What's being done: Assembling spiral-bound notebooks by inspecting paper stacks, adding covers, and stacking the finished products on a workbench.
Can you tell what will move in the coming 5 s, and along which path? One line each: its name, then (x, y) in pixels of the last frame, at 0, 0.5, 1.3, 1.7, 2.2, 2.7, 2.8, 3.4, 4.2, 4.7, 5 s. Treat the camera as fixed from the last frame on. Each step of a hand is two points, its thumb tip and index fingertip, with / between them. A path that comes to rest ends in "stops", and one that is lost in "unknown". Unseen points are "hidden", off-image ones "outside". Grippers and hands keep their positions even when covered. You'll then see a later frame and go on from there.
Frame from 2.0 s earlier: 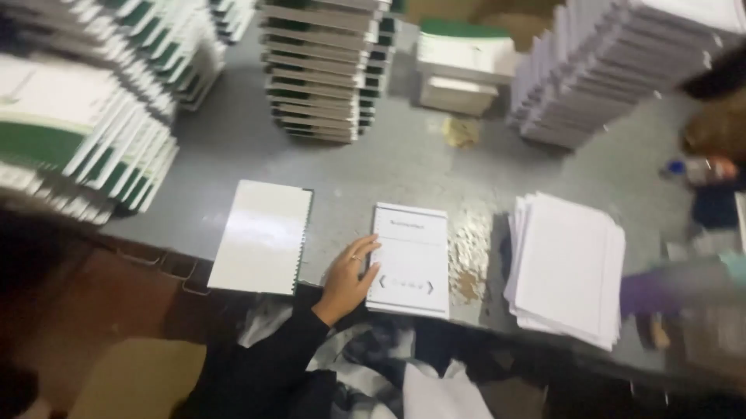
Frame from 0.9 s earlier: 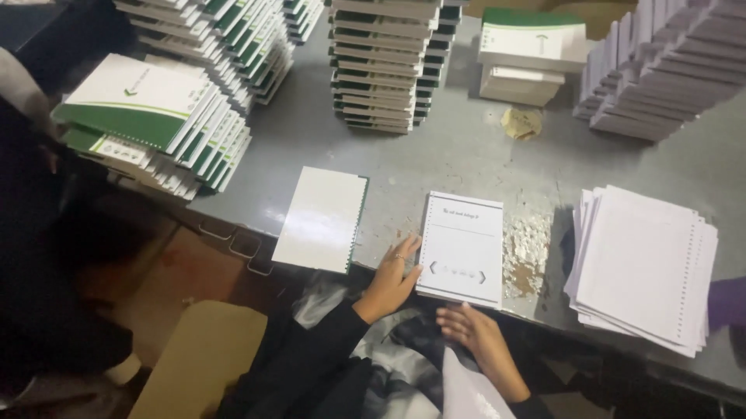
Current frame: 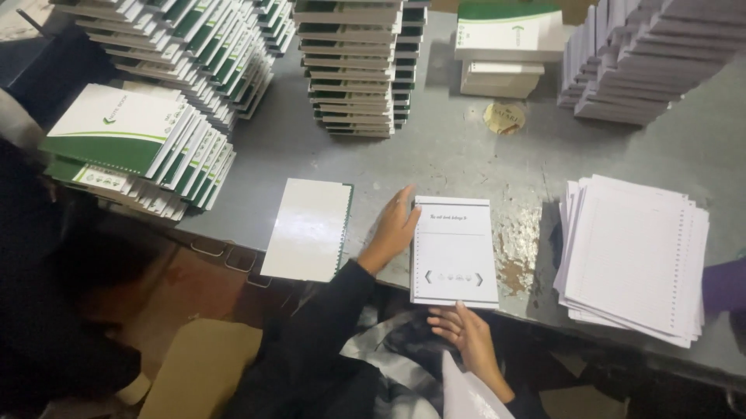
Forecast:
punched paper stack with printed title page: (453, 251) (456, 264) (444, 281) (446, 280) (447, 282) (448, 282) (448, 282) (447, 284) (439, 256) (437, 257) (433, 255)
left hand: (418, 207)/(414, 188) (402, 221)/(407, 206) (394, 265)/(386, 245) (402, 242)/(404, 231) (395, 242)/(402, 231) (396, 243)/(404, 233) (397, 243)/(403, 233) (398, 242)/(404, 232) (380, 241)/(384, 226) (386, 239)/(392, 234) (380, 235)/(390, 227)
right hand: (459, 303)/(439, 309) (475, 305)/(463, 300) (472, 307)/(470, 299) (464, 312)/(468, 300) (463, 313)/(467, 301) (464, 314)/(468, 302) (464, 313)/(468, 304) (466, 314)/(471, 303) (475, 280)/(479, 259) (490, 275)/(494, 264) (484, 276)/(492, 263)

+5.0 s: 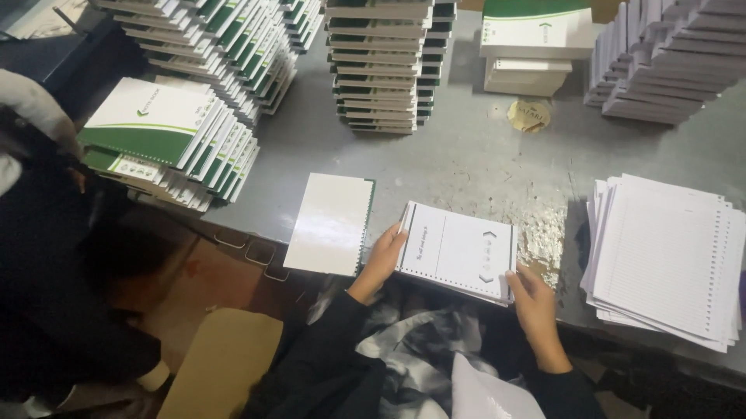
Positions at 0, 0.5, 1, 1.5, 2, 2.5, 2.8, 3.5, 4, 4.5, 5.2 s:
punched paper stack with printed title page: (457, 253) (460, 267) (466, 273) (467, 268) (470, 261) (479, 256) (485, 256) (421, 271) (465, 256) (472, 256) (443, 242)
plain white punched back cover: hidden hidden (399, 234) (417, 274) (427, 286) (436, 280) (433, 276) (413, 221) stops
left hand: (405, 231)/(413, 224) (418, 232)/(416, 221) (446, 212)/(442, 212) (402, 252)/(399, 223) (417, 266)/(401, 222) (416, 261)/(404, 212) (415, 253)/(403, 213) (408, 261)/(412, 251) (447, 263)/(446, 249) (452, 262)/(449, 257) (445, 252)/(438, 259)
right hand: (510, 274)/(516, 262) (504, 305)/(507, 293) (481, 321)/(468, 310) (492, 317)/(479, 312) (502, 301)/(502, 298) (502, 289)/(501, 272) (497, 290)/(514, 268) (433, 339)/(433, 293) (494, 276)/(493, 260) (485, 268)/(497, 246) (466, 285)/(479, 271)

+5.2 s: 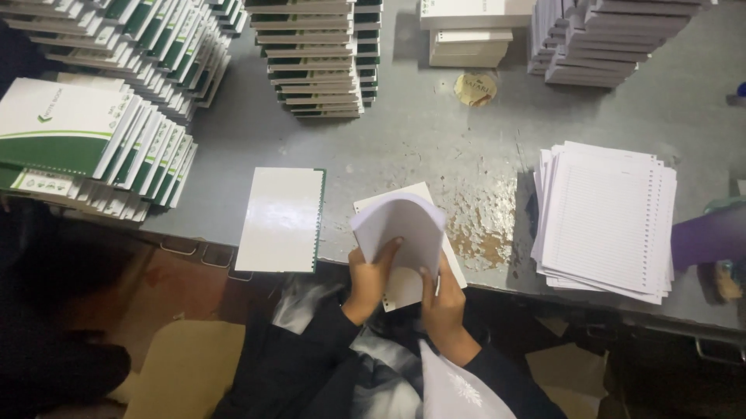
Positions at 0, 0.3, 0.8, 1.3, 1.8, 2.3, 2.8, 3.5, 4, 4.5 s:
punched paper stack with printed title page: (399, 227) (410, 247) (407, 246) (409, 245) (414, 251) (416, 249) stops
left hand: (401, 238)/(395, 245) (402, 248)/(392, 261) (389, 239)/(385, 245) (386, 241)/(384, 254) (396, 248)/(389, 259) (383, 234)/(372, 222) (428, 234)/(429, 236) (440, 243)/(438, 247) (432, 236)/(432, 218) (442, 240)/(439, 241)
right hand: (425, 268)/(437, 253) (438, 254)/(437, 245) (439, 255)/(437, 246) (437, 263)/(437, 255) (441, 258)/(440, 252) (442, 251)/(450, 238) (459, 250)/(446, 236) (443, 253)/(454, 229) stops

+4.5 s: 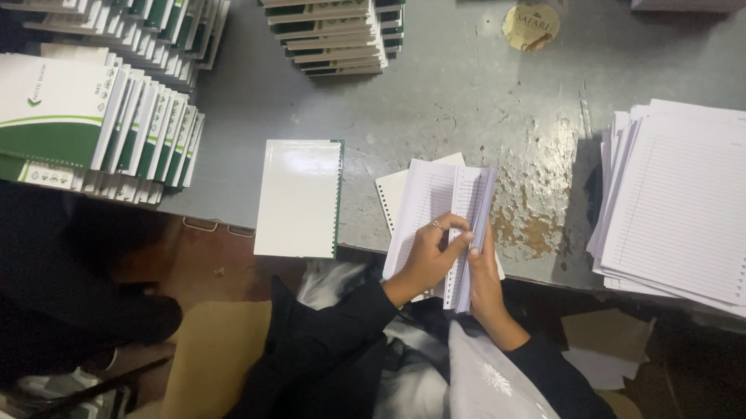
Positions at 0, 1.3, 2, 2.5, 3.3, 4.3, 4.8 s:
punched paper stack with printed title page: (441, 235) (440, 235) (439, 235) (439, 235) (439, 236) (449, 240) (413, 275)
thin bunch of lined sheets: hidden hidden hidden hidden hidden (445, 230) (477, 218)
left hand: (474, 234)/(471, 233) (472, 237)/(470, 233) (469, 236)/(470, 232) (471, 236)/(469, 232) (468, 237)/(469, 233) (444, 226)/(446, 230) (409, 229)/(422, 220)
right hand: (475, 243)/(490, 211) (472, 247)/(490, 215) (471, 248)/(490, 216) (471, 248)/(489, 214) (470, 249)/(489, 217) (483, 256)/(491, 231) (525, 265)/(535, 237)

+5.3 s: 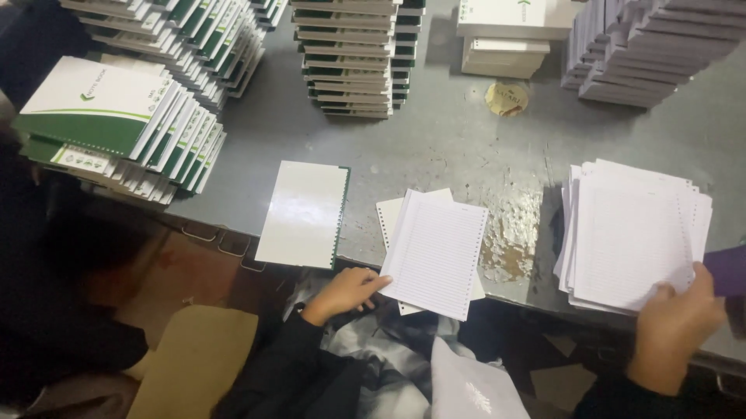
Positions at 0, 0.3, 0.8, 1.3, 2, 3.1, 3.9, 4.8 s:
punched paper stack with printed title page: (435, 254) (436, 252) (442, 241) (500, 232) (466, 235) (451, 251) (435, 248) (433, 249)
plain white punched back cover: (390, 219) (390, 219) (390, 219) (424, 254) (410, 262) (410, 262) hidden hidden
left hand: (391, 277)/(384, 290) (394, 274)/(373, 286) (412, 264)/(423, 272) (431, 288)/(414, 245) (378, 245)/(373, 243) (395, 245)/(388, 225) (383, 249)/(379, 235) (380, 248)/(377, 237)
right hand: (671, 289)/(694, 265) (663, 283)/(706, 262) (486, 291)/(469, 267) (538, 267)/(542, 239) (494, 261)/(517, 234) (491, 275)/(497, 251) (485, 279)/(495, 267) (486, 273)/(492, 270)

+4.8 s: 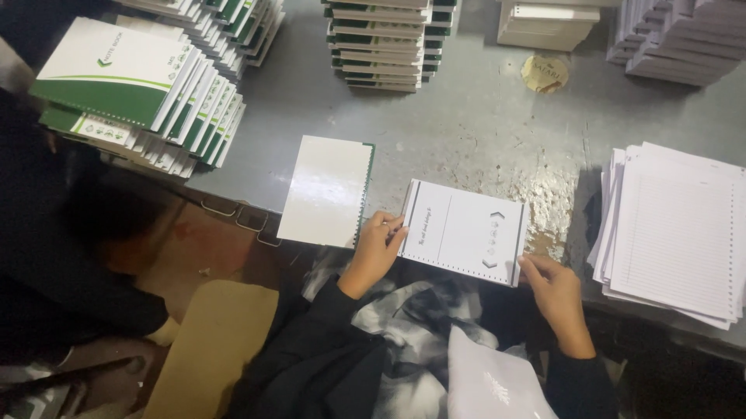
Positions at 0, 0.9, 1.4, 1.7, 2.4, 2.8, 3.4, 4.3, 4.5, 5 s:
green and white notebook front cover: (326, 191) (326, 191) (326, 193) (314, 184) (469, 214) (473, 220) (470, 227) (463, 231) (459, 231) (438, 266)
left hand: (406, 228)/(403, 217) (407, 262)/(401, 223) (360, 260)/(349, 200) (296, 224)/(303, 205) (430, 273)/(416, 246) (417, 252)/(400, 223) (414, 214)/(404, 193) (388, 245)/(396, 259) (402, 247)/(407, 258) (376, 278)/(382, 277)
right hand: (516, 258)/(522, 255) (505, 292)/(522, 257) (505, 291)/(526, 250) (532, 274)/(554, 244) (512, 306)/(502, 277) (513, 274)/(545, 252) (509, 248)/(534, 232) (532, 252)/(558, 232) (525, 255)/(555, 233) (488, 292)/(485, 283)

